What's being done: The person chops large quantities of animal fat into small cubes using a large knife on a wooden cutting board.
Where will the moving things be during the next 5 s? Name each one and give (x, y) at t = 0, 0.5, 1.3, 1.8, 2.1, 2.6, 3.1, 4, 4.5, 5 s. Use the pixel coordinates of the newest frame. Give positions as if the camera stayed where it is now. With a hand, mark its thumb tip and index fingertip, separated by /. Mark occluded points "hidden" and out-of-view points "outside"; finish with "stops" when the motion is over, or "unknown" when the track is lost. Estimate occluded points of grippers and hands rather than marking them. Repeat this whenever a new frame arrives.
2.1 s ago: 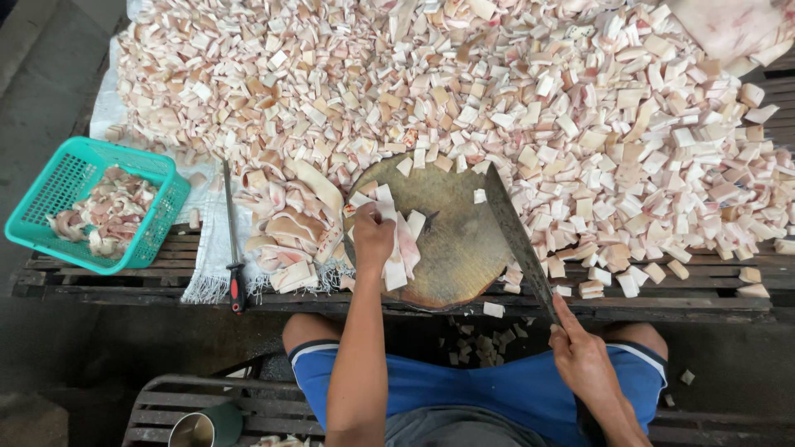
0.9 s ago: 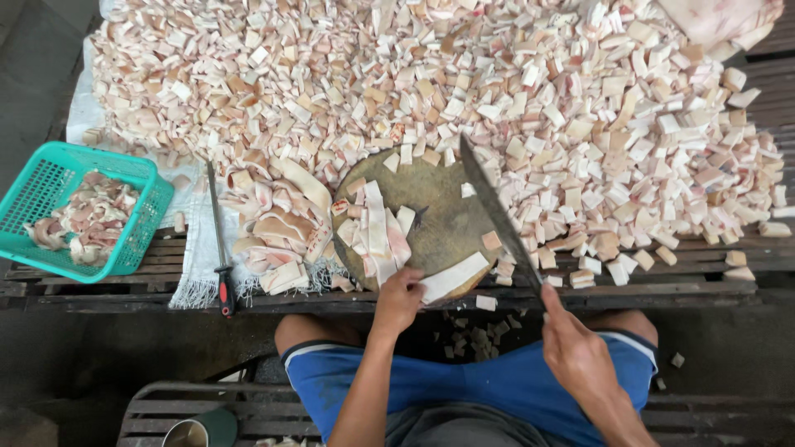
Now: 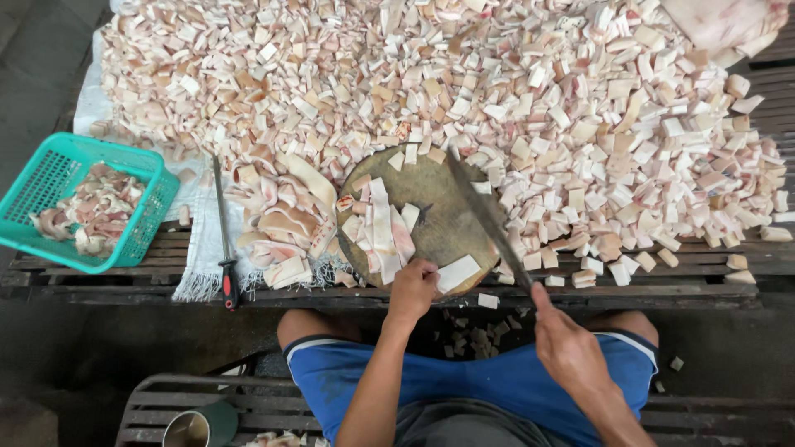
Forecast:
large machete knife: (501, 242) (504, 239) (474, 281) (514, 267) (539, 249) (544, 254) (519, 257) (556, 221) (542, 217) (515, 229)
ragged pinkish strip of fat: hidden hidden hidden hidden (416, 223) (474, 266) (461, 285) (459, 276) (465, 268) (465, 270)
left hand: (437, 277)/(436, 272) (445, 270)/(442, 271) (429, 265)/(427, 264) (412, 232)/(404, 214) (420, 224)/(415, 215) (453, 286)/(452, 271) (442, 309)/(436, 295) (452, 292)/(448, 278) (462, 288)/(456, 269) (466, 290)/(454, 278)
right hand: (541, 325)/(541, 287) (544, 329)/(546, 294) (523, 353)/(515, 310) (556, 347)/(551, 310) (574, 329)/(576, 293) (572, 341)/(579, 300) (545, 338)/(550, 305) (571, 329)/(589, 295) (564, 328)/(577, 295) (553, 336)/(561, 301)

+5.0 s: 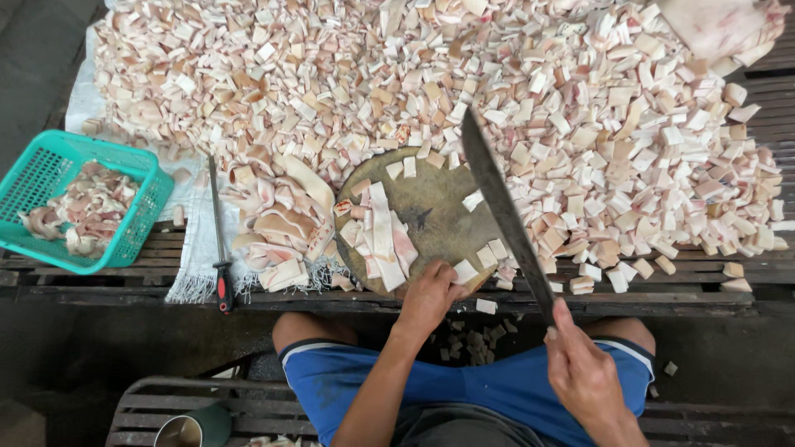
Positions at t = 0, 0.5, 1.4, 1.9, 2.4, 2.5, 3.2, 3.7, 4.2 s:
large machete knife: (514, 232) (497, 262) (546, 256) (521, 264) (538, 229) (497, 253) (503, 252) (497, 248) (490, 248)
long white strip of fat: (381, 220) (381, 220) (434, 216) (452, 284) (459, 276) (457, 275) (451, 286) stops
left hand: (464, 292)/(453, 280) (424, 267)/(410, 248) (424, 212)/(432, 213) (426, 305)/(426, 309) (425, 284)/(421, 268) (425, 288)/(419, 270) (433, 287)/(429, 279) (439, 287)/(436, 281) (445, 281)/(443, 277)
right hand: (551, 340)/(560, 305) (542, 356)/(544, 315) (568, 326)/(573, 290) (554, 344)/(557, 304) (564, 336)/(581, 307) (543, 343)/(542, 305) (545, 338)/(548, 301) (540, 337)/(542, 301) (533, 338)/(535, 300)

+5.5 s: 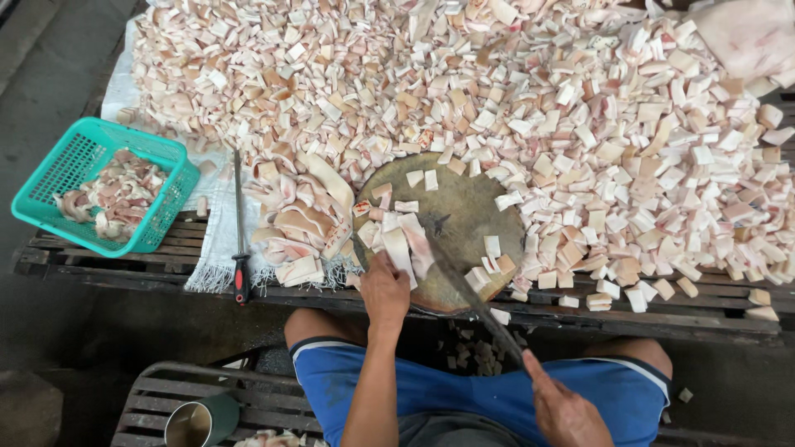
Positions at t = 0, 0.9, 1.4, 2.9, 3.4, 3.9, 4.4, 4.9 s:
large machete knife: (478, 307) (540, 277) (503, 270) (497, 299) (492, 309) (535, 281) (542, 269) (525, 268)
wide white strip of fat: (399, 257) (480, 278) (483, 286) (474, 281) (468, 292) hidden hidden hidden
pink and white strip of fat: (419, 245) (419, 245) (419, 245) (419, 245) (429, 251) (435, 248) (482, 273) (485, 281)
left hand: (402, 269)/(389, 254) (477, 279)/(471, 259) (469, 310)/(469, 275) (454, 296)/(460, 288) (424, 262)/(426, 250) (435, 234)/(439, 234) (466, 298)/(475, 272) (468, 301)/(470, 274)
right hand: (537, 388)/(530, 344) (566, 356)/(573, 317) (547, 356)/(543, 313) (537, 366)/(537, 322) (545, 392)/(543, 346) (569, 369)/(578, 329) (571, 342)/(575, 305) (556, 350)/(565, 319)

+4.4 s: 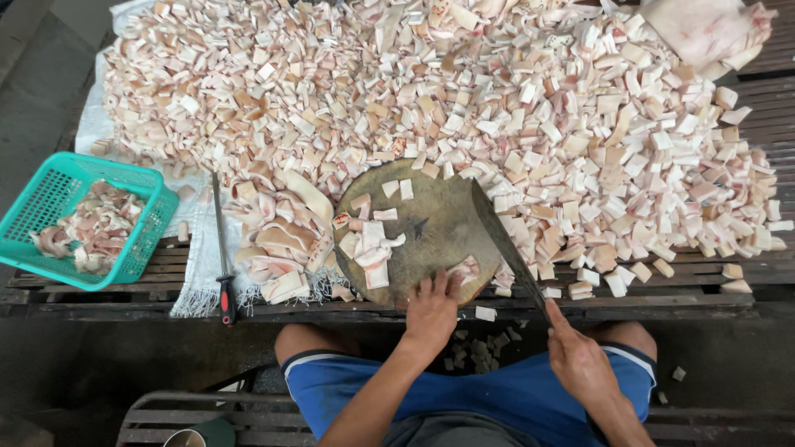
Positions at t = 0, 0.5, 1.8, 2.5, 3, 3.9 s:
large machete knife: (518, 263) (499, 264) (484, 267) (507, 232) (493, 244) (551, 227)
pink and white strip of fat: (460, 273) (463, 281) (449, 293) (449, 289) (442, 294) hidden
left hand: (447, 299)/(454, 272) (450, 302)/(449, 275) (430, 322)/(431, 307) (430, 317)/(440, 303) (433, 313)/(433, 308) (426, 305)/(422, 302)
right hand: (552, 333)/(552, 296) (537, 342)/(541, 311) (531, 346)/(529, 308) (541, 342)/(552, 311) (530, 351)/(537, 317) (569, 286)/(575, 250)

